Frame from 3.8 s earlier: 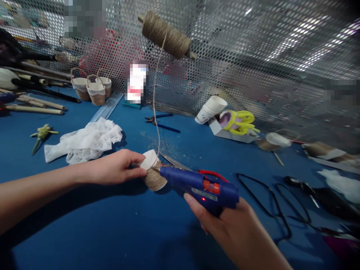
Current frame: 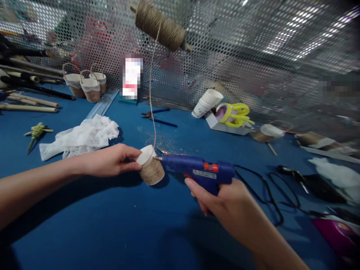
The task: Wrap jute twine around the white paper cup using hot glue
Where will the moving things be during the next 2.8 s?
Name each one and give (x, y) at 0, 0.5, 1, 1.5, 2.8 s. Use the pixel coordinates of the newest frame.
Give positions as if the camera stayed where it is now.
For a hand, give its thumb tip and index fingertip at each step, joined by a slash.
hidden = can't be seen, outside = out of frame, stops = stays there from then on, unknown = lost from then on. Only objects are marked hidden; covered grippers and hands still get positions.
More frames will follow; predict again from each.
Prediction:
blue hot glue gun: (202, 170) (197, 164) (199, 138) (189, 140) (189, 138)
twine-wrapped white paper cup: (150, 166) (150, 166) (151, 167) (152, 167) (159, 170)
jute twine strand: (150, 94) (150, 94) (150, 94) (150, 94) (170, 90)
left hand: (143, 167)/(142, 172) (142, 166)/(137, 172) (142, 167)/(136, 172) (144, 168)/(136, 173) (149, 173)/(148, 177)
right hand: (186, 179)/(202, 202) (184, 173)/(200, 196) (192, 142)/(193, 148) (175, 135)/(174, 141) (166, 146)/(169, 150)

